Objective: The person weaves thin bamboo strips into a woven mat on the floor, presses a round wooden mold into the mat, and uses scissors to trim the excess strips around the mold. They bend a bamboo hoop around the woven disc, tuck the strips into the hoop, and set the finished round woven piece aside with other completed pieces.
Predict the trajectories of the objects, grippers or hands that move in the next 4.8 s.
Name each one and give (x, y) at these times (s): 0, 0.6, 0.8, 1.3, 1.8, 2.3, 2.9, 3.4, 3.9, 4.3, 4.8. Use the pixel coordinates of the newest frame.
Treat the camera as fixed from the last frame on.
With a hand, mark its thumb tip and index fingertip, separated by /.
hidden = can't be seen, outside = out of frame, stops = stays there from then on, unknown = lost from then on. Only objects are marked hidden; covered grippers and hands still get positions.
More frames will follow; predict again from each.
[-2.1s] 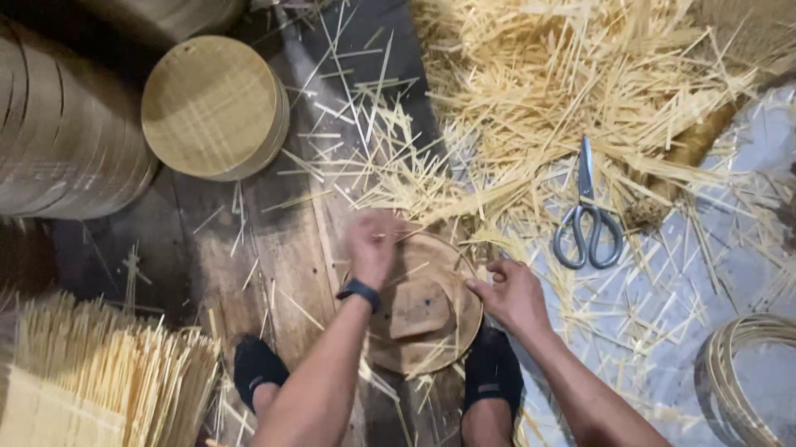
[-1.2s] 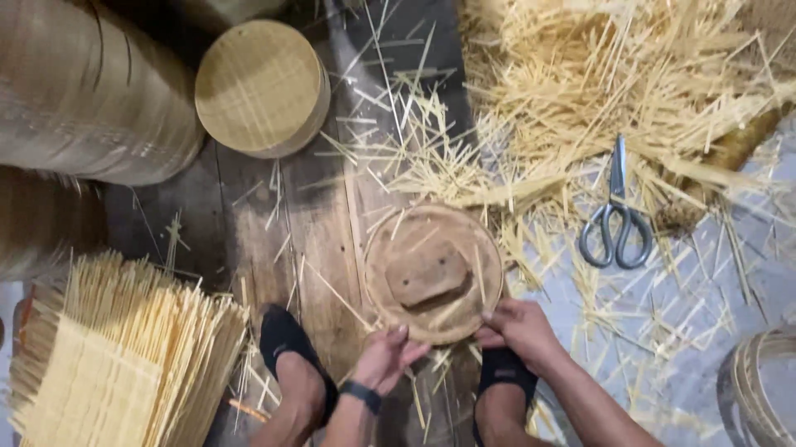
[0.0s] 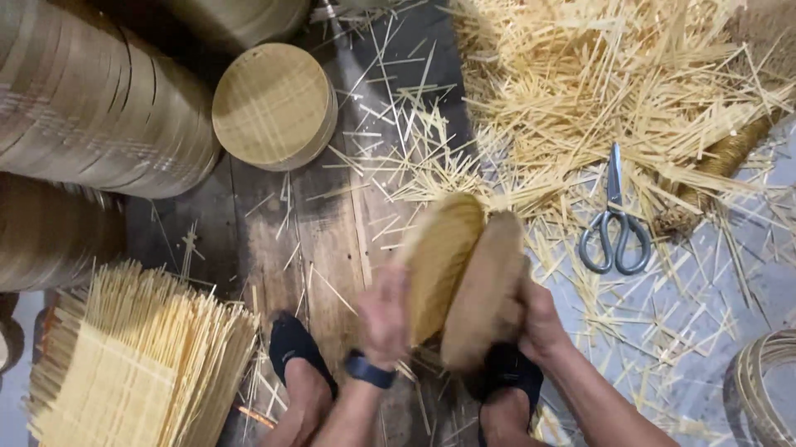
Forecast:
round wooden mold with handle: (483, 292) (463, 280) (479, 274) (447, 273) (416, 271) stops
round woven bamboo tray: (438, 267) (358, 270) (391, 272) (419, 268) (317, 102) (277, 93) (274, 94) (284, 86) stops
woven bamboo mat with loose ends: (114, 387) (114, 387) (114, 387) (114, 387) (114, 387) (114, 387) (114, 387) (114, 387) (128, 367) (150, 367) (153, 350)
short thin bamboo strip: hidden (538, 333) (512, 313) (506, 315) (501, 317) (507, 324) (506, 326) (494, 314) (499, 311) stops
left hand: (401, 277)/(406, 263) (273, 235)/(289, 241) (318, 233)/(327, 236) (479, 314)/(461, 278) (309, 183)/(318, 167) (278, 160)/(282, 135) (276, 156)/(275, 137) (208, 400)/(150, 344) (183, 415)/(140, 392) (198, 382)/(179, 359) (222, 387)/(186, 368)
right hand: (503, 284)/(493, 277) (523, 285)/(485, 280) (491, 308)/(489, 288) (491, 324)/(482, 316) (499, 324)/(489, 314) (505, 333)/(496, 323) (504, 334)/(495, 325) (490, 321)/(480, 313) (495, 319)/(485, 312) stops

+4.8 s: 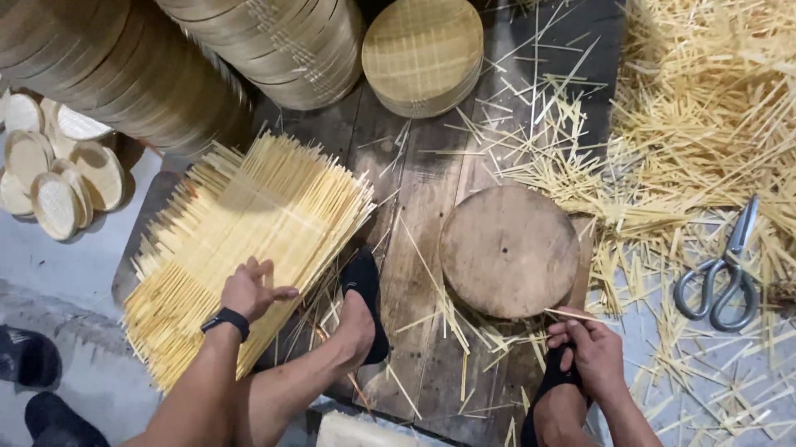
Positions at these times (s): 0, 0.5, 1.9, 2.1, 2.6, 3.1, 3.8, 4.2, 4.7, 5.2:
woven bamboo mat with loose ends: (243, 242) (381, 134) (524, 255) (534, 245) (515, 252) (519, 245) (522, 255) stops
thin bamboo hoop: hidden hidden hidden hidden hidden outside (664, 233) (606, 438) (602, 332) (566, 298)
left hand: (296, 295)/(267, 268) (375, 278)/(385, 244) (479, 279)/(460, 241) (503, 315)/(524, 266) (499, 329)/(529, 286) (505, 335)/(532, 282) (602, 269)/(627, 253) (567, 219)/(586, 307) (518, 212)/(545, 248) (497, 199)/(503, 222)
right hand: (571, 322)/(560, 313) (598, 312)/(577, 306) (564, 299)/(599, 280) (571, 297)/(605, 277) outside outside (692, 302)/(718, 261) (579, 319)/(577, 297) (675, 247)/(666, 230) (708, 240)/(657, 256)

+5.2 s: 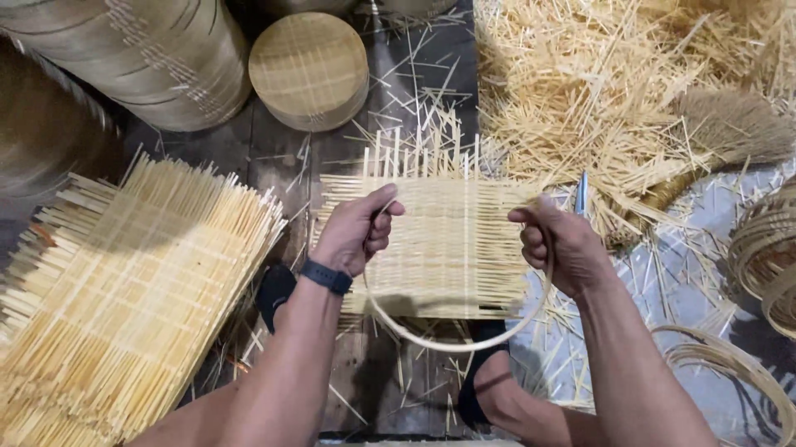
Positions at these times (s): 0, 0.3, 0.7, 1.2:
thin bamboo hoop: (458, 267) (448, 245) (419, 244) (416, 248)
left hand: (386, 190)/(394, 211) (360, 190)/(367, 209) (349, 224)/(348, 222) (354, 242)/(346, 237)
right hand: (542, 198)/(514, 218) (535, 197)/(506, 220) (483, 230)/(485, 221) (476, 236)/(481, 229)

